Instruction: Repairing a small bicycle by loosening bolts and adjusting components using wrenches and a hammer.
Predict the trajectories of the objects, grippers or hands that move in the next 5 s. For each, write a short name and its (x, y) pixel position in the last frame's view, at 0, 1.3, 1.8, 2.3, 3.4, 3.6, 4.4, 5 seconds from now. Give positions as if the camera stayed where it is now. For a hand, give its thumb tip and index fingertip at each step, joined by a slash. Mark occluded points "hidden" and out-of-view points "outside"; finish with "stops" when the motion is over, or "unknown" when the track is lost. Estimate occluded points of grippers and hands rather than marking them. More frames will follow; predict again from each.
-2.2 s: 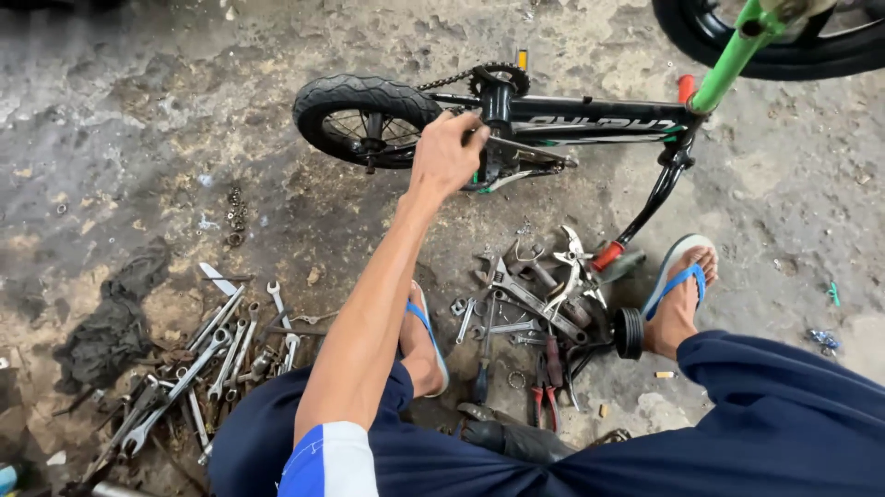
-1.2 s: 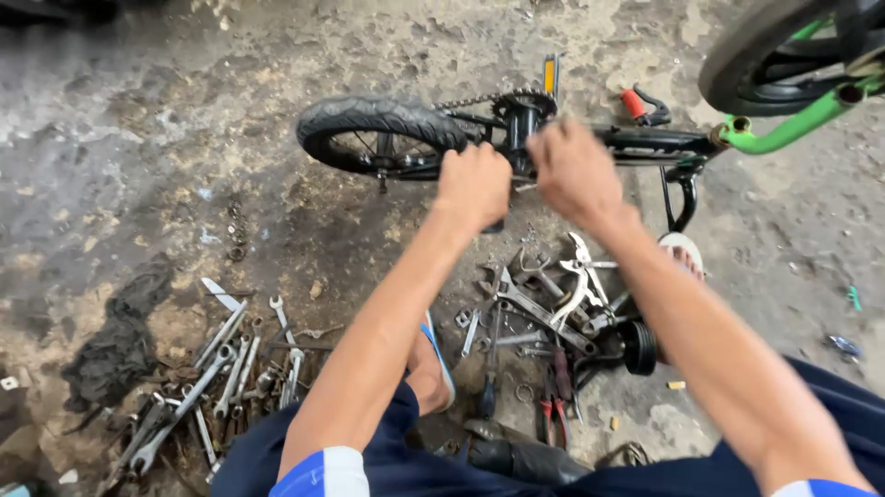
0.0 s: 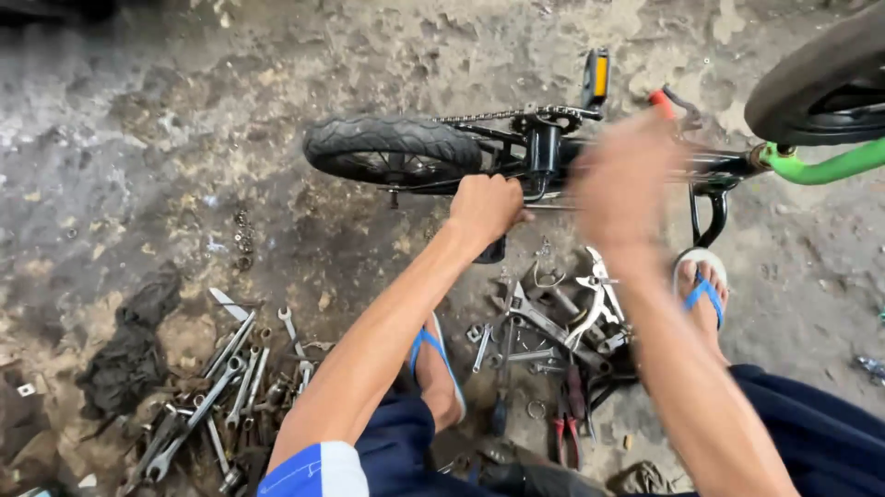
small black and green bicycle: (588, 159) (607, 169) (608, 160) (613, 153) (592, 171) (587, 175) (581, 174) (604, 178)
silver combination wrench: (550, 206) (559, 206) (564, 204) hidden (506, 217) (492, 220) (449, 195) (449, 200)
ball-peen hammer: (567, 306) (646, 280) (626, 240) (642, 261) (576, 362) stops
black bicycle pedal: (489, 244) (482, 247) (487, 241) hidden (466, 249) (466, 252) (466, 228) (482, 260)
left hand: (522, 210)/(501, 200) (536, 221)/(520, 213) (541, 215)/(522, 206) (524, 202)/(522, 201) (478, 234)/(467, 230) (482, 240)/(471, 241) (481, 232)/(460, 197) (484, 245)/(477, 237)
right hand: (698, 140)/(703, 143) (605, 292)/(632, 293) (622, 255)/(648, 246) (608, 279)/(621, 284) (533, 226)/(531, 217) (489, 257)/(495, 236) (500, 232)/(519, 206) (512, 232)/(508, 234)

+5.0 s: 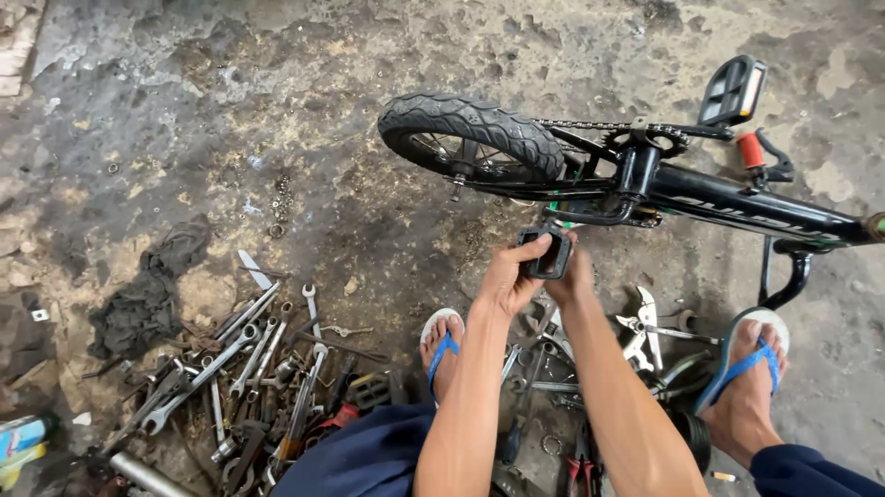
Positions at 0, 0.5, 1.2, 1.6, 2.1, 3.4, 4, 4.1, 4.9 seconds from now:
small black and green bicycle: (698, 191) (692, 179) (704, 168) (715, 170) (760, 161) (733, 179) (714, 167) (702, 163) (766, 193)
silver combination wrench: (532, 183) (533, 187) (589, 217) (530, 201) (480, 154) (538, 143) (562, 158) (549, 154) (617, 152)
black bicycle pedal: (545, 254) (547, 229) (549, 234) (553, 227) (526, 203) (594, 216) (627, 235) (617, 228) (611, 242)
left hand: (552, 238)/(543, 230) (560, 230)/(541, 180) (552, 224)/(537, 208) (541, 216)/(537, 209) (543, 194)/(491, 150) (578, 170)/(570, 158) (598, 183)/(602, 175) (594, 184)/(599, 177) (605, 197)/(586, 181)
right hand: (576, 233)/(572, 233) (574, 268)/(582, 256) (628, 225)/(635, 222) (545, 236)/(543, 225) (621, 229)/(612, 228) outside outside outside (607, 164)/(610, 148)

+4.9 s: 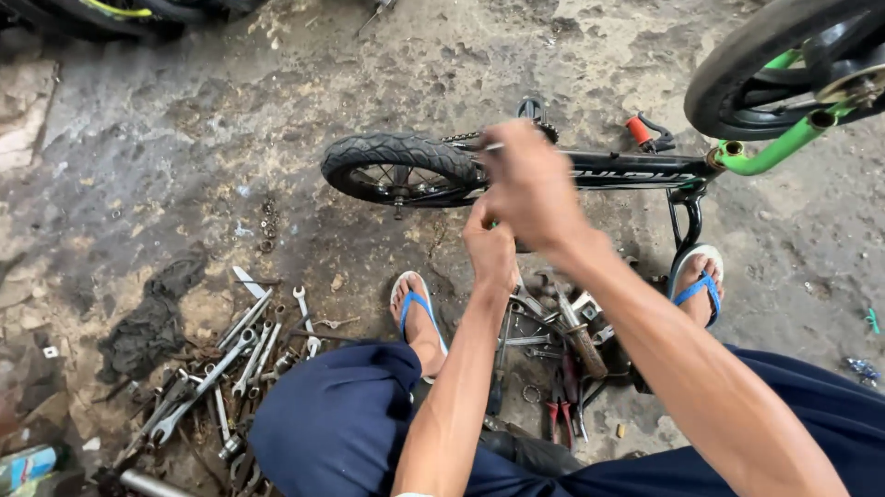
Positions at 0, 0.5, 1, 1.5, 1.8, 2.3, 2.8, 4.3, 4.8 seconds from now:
small black and green bicycle: (602, 168) (583, 179) stops
silver combination wrench: (492, 155) (485, 167) (480, 176) (564, 191) (540, 188) (496, 183) (569, 210) (540, 298) (538, 292)
black bicycle pedal: (526, 228) (529, 236) (534, 230) (539, 241) (556, 243) (544, 238) (550, 242) (524, 331) (538, 330)
left hand: (516, 194)/(502, 185) (511, 210)/(520, 217) (528, 209)/(503, 175) (531, 223)/(511, 199) (536, 226)/(535, 233) (541, 230)/(519, 181) (545, 237)/(522, 213) (538, 325)/(531, 324) (541, 311)/(536, 308)
right hand: (488, 164)/(486, 152) (551, 220)/(548, 227) (557, 255)/(564, 243) (617, 187)/(614, 184) (551, 245)/(556, 245) (579, 251)/(586, 235) (616, 206)/(612, 214) (552, 306)/(544, 306) (569, 283)/(566, 289)

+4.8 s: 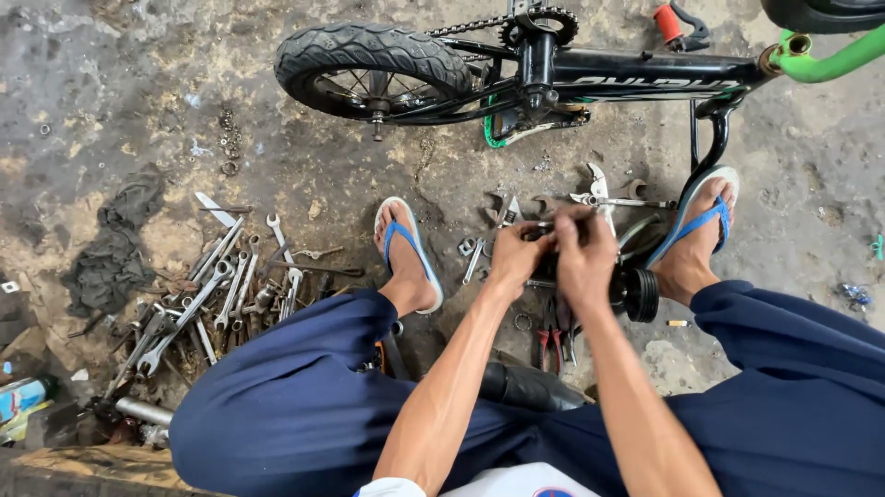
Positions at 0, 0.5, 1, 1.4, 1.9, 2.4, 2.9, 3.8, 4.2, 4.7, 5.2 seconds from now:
small black and green bicycle: (615, 73) (615, 73) (615, 73) (615, 73) (615, 73) (615, 73) (615, 73) (627, 66) (623, 43) (615, 43) (609, 67)
silver combination wrench: (556, 224) (569, 201) (589, 155) (595, 142) (640, 199) (551, 217) (494, 235) (489, 240) (489, 240) (489, 240) hidden
black bicycle pedal: (542, 251) (516, 212) (535, 184) (532, 178) (549, 243) (489, 224) (458, 239) (452, 251) stops
large rusty open-ended wrench: (592, 197) (592, 197) (592, 197) (592, 197) (592, 197) (592, 197) (592, 197) (635, 194) (618, 194) (633, 191) (790, 178)
left hand: (548, 231)/(543, 227) (542, 206)/(531, 181) (560, 171)/(546, 151) (560, 162)/(549, 135) (589, 254)/(580, 207) (525, 228)/(521, 196) (475, 242)/(465, 220) (533, 116)/(538, 109) (499, 113)/(503, 100) (472, 116)/(477, 111) (514, 130)/(502, 123)
right hand: (585, 201)/(581, 207) (613, 210)/(612, 198) (658, 159)/(635, 157) (648, 150)/(654, 147) (670, 158)/(688, 165) (604, 213)/(597, 212) (516, 248)/(515, 243) (641, 217)/(637, 197) (646, 204)/(633, 180) (657, 205)/(665, 196) (701, 181)/(680, 198)

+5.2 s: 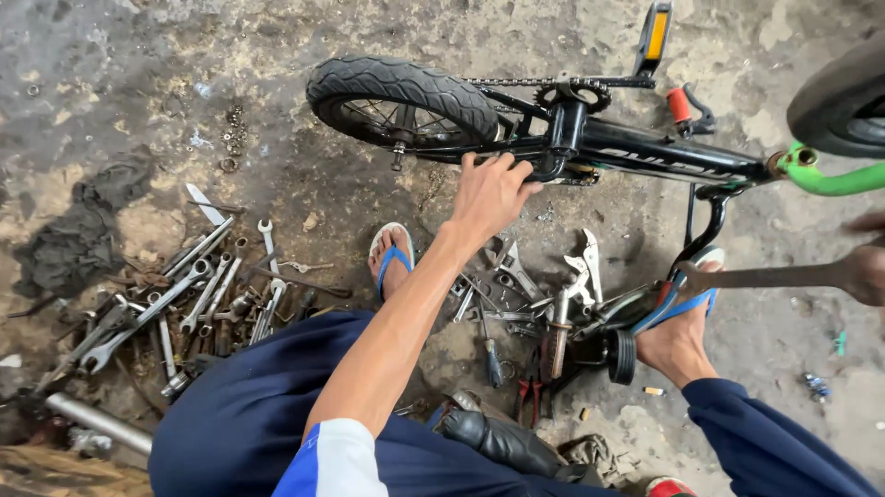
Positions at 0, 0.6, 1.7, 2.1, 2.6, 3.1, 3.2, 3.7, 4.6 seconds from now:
small black and green bicycle: (636, 149) (625, 156) (603, 165) (598, 153) (615, 157) (615, 162) (610, 166) (605, 158) (598, 145)
large rusty open-ended wrench: (781, 276) (644, 288) (652, 121) (656, 122) (752, 176) (571, 259) (587, 275) (660, 168) (657, 132)
left hand: (535, 185)/(523, 176) (536, 191)/(527, 183) (528, 191)/(522, 192) (540, 196)/(532, 189) (538, 192)/(523, 187) (537, 191)/(521, 192) (538, 194)/(525, 189) (534, 194)/(531, 192) (529, 157)/(525, 134)
right hand: (693, 260)/(671, 271) (655, 257)/(632, 272) (608, 141)/(619, 135) (618, 144)/(614, 145) (780, 185)/(773, 165) (588, 327)/(583, 259) (572, 297)/(573, 260) (627, 173)/(652, 174) (630, 148)/(637, 154)

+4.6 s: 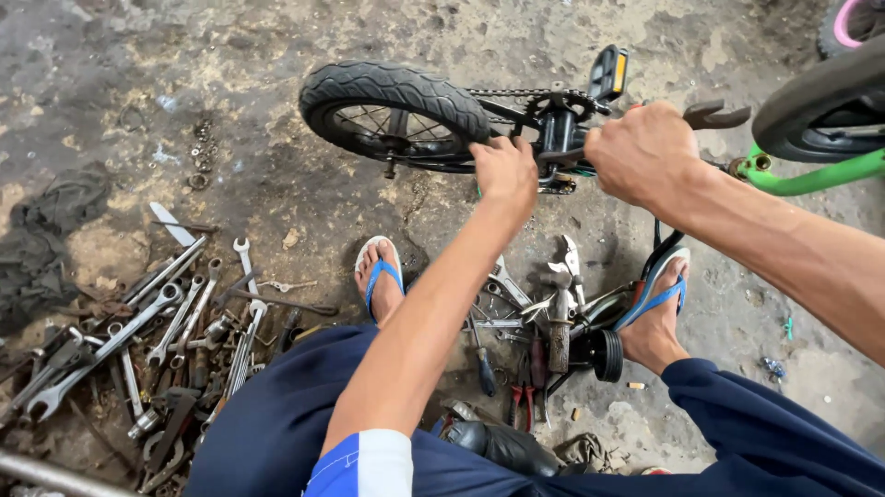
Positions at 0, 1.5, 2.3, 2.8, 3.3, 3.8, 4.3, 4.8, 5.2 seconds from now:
small black and green bicycle: (588, 149) (611, 142) (589, 148) (581, 152) (601, 141) (610, 158) (592, 149) (607, 140) (604, 145)
large rusty open-ended wrench: (647, 138) (637, 176) (647, 142) (630, 135) (661, 156) (671, 197) (644, 166) (609, 175) (621, 184)
left hand: (519, 160)/(514, 137) (500, 148)/(509, 133) (500, 175)/(512, 147) (501, 178)/(512, 148) (494, 161)/(500, 140) (496, 180)/(509, 147) (489, 182)/(507, 144) (488, 168)/(506, 135) (486, 170)/(504, 138)
right hand: (621, 152)/(625, 158) (616, 174)/(634, 180) (618, 155)/(621, 164) (611, 145)/(616, 161) (636, 178)/(636, 180) (631, 197)/(648, 195) (602, 169)/(628, 168) (606, 193)/(615, 195) (609, 184)/(616, 186)

